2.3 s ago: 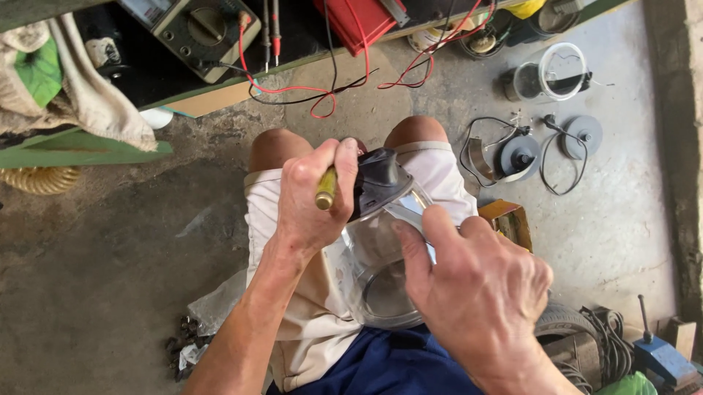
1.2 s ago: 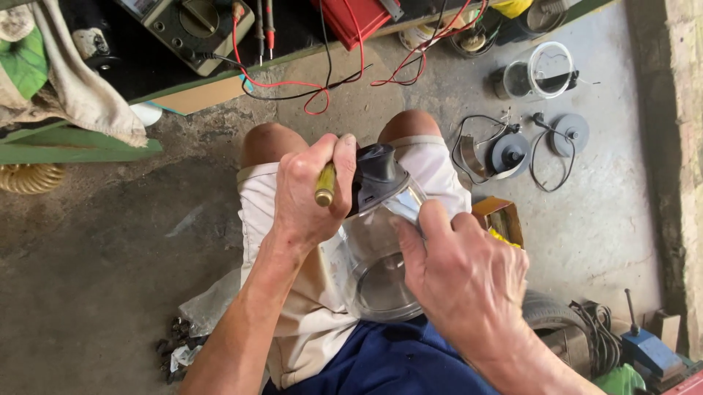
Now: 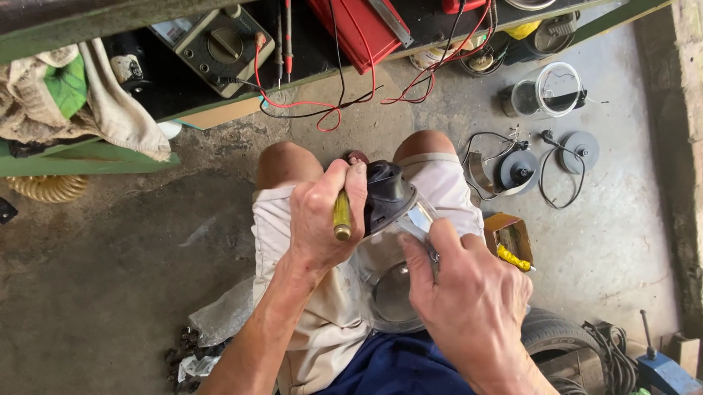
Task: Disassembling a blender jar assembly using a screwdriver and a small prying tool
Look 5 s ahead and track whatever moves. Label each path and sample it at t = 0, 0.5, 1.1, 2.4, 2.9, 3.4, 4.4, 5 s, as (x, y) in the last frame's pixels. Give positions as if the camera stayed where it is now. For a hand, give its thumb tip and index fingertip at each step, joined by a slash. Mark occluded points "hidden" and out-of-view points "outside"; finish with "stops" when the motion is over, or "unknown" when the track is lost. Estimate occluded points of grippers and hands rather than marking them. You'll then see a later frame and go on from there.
clear jar with black collar: (391, 246) (384, 222) (401, 218) (393, 214) (396, 214) (400, 215) (400, 215) (406, 216)
yellow-handled screwdriver: (343, 208) (383, 211) (381, 203) (386, 300) (413, 293) (413, 291) (362, 328) (411, 268)
folding pocket knife: (433, 248) (438, 253) (442, 250) (452, 247) (449, 245) (450, 243) (448, 242) (448, 250)
left hand: (358, 168)/(349, 194) (399, 172)/(376, 194) (402, 172)/(380, 186) (418, 289)/(405, 265) (421, 251)/(415, 248) (428, 262)/(417, 248) (379, 359)/(384, 289) (423, 282)/(426, 271)
right hand: (404, 243)/(439, 247) (413, 244)/(433, 257) (416, 239)/(442, 254) (425, 236)/(453, 257) (424, 233)/(452, 254) (427, 231)/(454, 251) (424, 231)/(447, 251) (451, 243)/(461, 222)

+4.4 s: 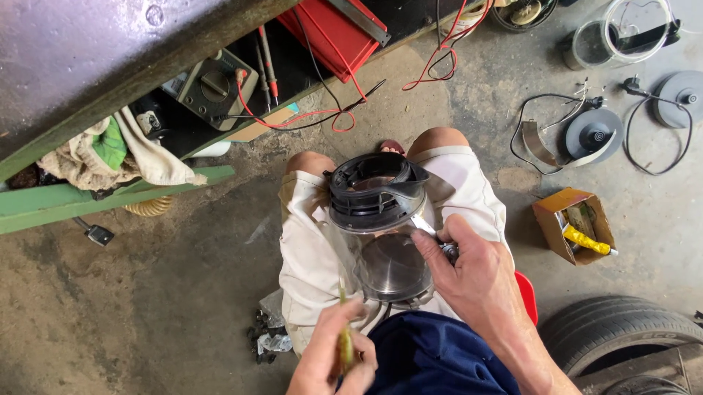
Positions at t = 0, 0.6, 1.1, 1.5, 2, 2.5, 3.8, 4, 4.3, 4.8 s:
yellow-handled screwdriver: (346, 338) (387, 283) (449, 288) (461, 262) (445, 259) (440, 254) (423, 232) (421, 232) (432, 238) (457, 278)
folding pocket knife: (445, 248) (440, 258) (433, 268) (424, 279) (419, 275) (413, 275) (357, 160) (358, 164) (365, 172) (301, 280)
left hand: (365, 367)/(368, 301) (397, 297)/(404, 285) (431, 306)/(429, 282) (431, 286)/(420, 270) (425, 285)/(417, 269) (419, 280)/(412, 272) (360, 168)/(361, 161) (359, 171)/(361, 161) (367, 179)/(368, 166) (308, 290)/(305, 267)
right hand: (417, 238)/(445, 257) (439, 252)/(457, 227) (454, 255)/(437, 255) (469, 238)/(451, 249) (430, 259)/(438, 267) (436, 255)/(433, 252) (424, 242)/(425, 246) (423, 242)/(419, 247) (417, 238)/(426, 229) (418, 230)/(412, 171)

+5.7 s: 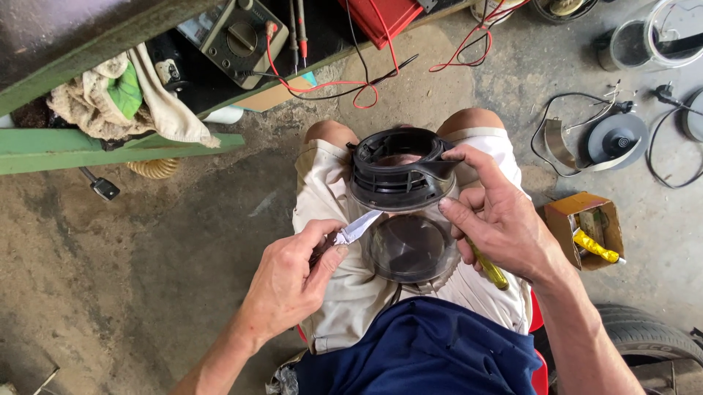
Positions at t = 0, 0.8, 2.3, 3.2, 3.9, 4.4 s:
folding pocket knife: (336, 239) (341, 246) (341, 241) (363, 245) (383, 250) (398, 252)
left hand: (341, 251)/(343, 233) (349, 257)/(343, 228) (347, 252)/(344, 235) (363, 256)/(360, 238) (389, 255)/(380, 249) (411, 251)/(400, 257)

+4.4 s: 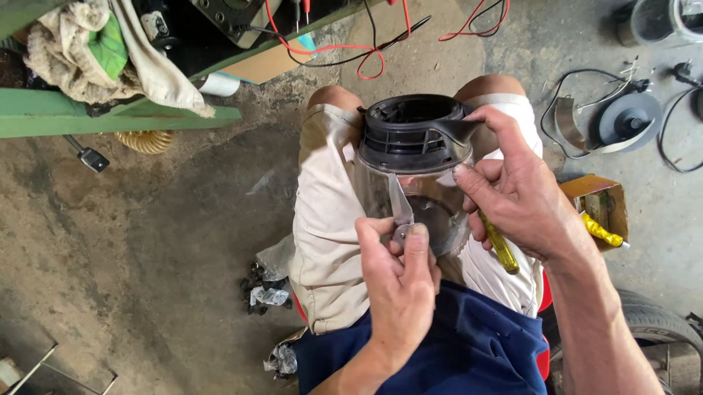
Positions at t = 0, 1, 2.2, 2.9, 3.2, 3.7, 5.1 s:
folding pocket knife: (403, 229) (390, 226) (383, 221) (370, 221) (340, 192) (339, 196) (337, 188)
left hand: (417, 228)/(405, 234) (401, 226)/(385, 228) (396, 217)/(375, 225) (384, 225)/(373, 220) (350, 198)/(356, 165) (354, 197)/(352, 172) (349, 186)/(351, 167)
right hand: (459, 172)/(463, 124) (457, 177)/(464, 128) (455, 173)/(460, 126) (454, 182)/(456, 137) (455, 178)/(459, 132) (455, 173)/(457, 129) (456, 170)/(459, 126)

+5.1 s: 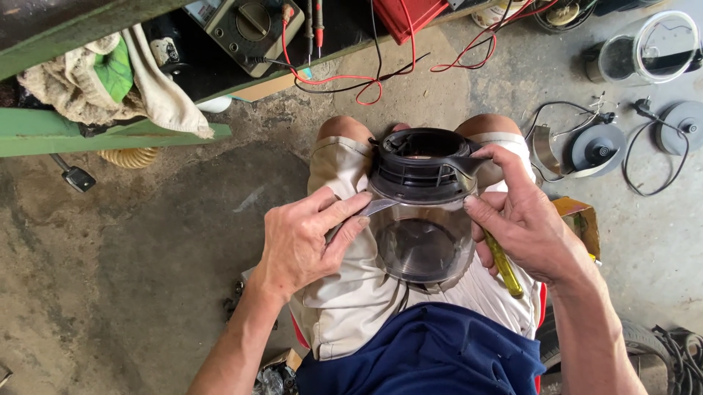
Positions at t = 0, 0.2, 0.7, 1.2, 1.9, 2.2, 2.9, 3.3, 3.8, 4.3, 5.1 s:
folding pocket knife: (351, 217) (354, 218) (381, 231) (389, 238) (389, 244) (397, 245) (364, 232) (362, 234) (383, 238) (375, 233) (369, 226)
left hand: (364, 216)/(366, 197) (369, 218)/(370, 195) (390, 233)/(381, 203) (401, 236)/(385, 239) (403, 239)/(385, 242) (411, 240)/(393, 246) (379, 236)/(360, 237) (377, 237)/(358, 237) (398, 235)/(388, 238) (389, 233)/(372, 241) (378, 229)/(377, 217)

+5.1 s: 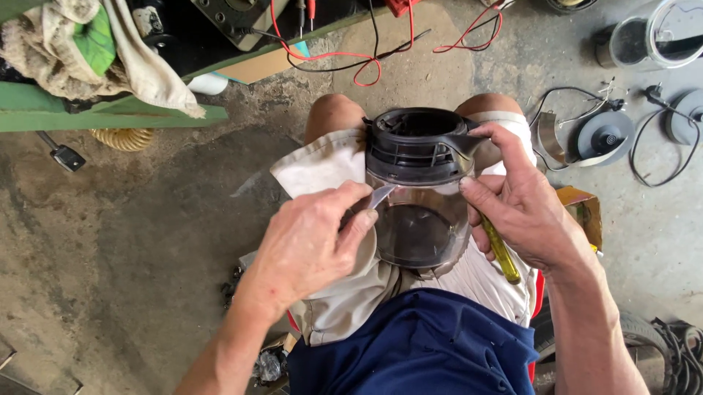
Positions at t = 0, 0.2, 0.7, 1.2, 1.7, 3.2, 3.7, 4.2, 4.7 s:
folding pocket knife: (360, 211) (353, 209) (357, 216) (365, 219) (378, 226) (374, 214) (374, 213) (365, 207) (363, 207)
left hand: (369, 214)/(369, 202) (359, 212)/(368, 186) (366, 217)/(367, 187) (379, 220)/(369, 214) (389, 221)/(377, 224) (386, 208)/(387, 232) (385, 204)/(374, 237) (384, 201)/(378, 225) (382, 204)/(365, 219)

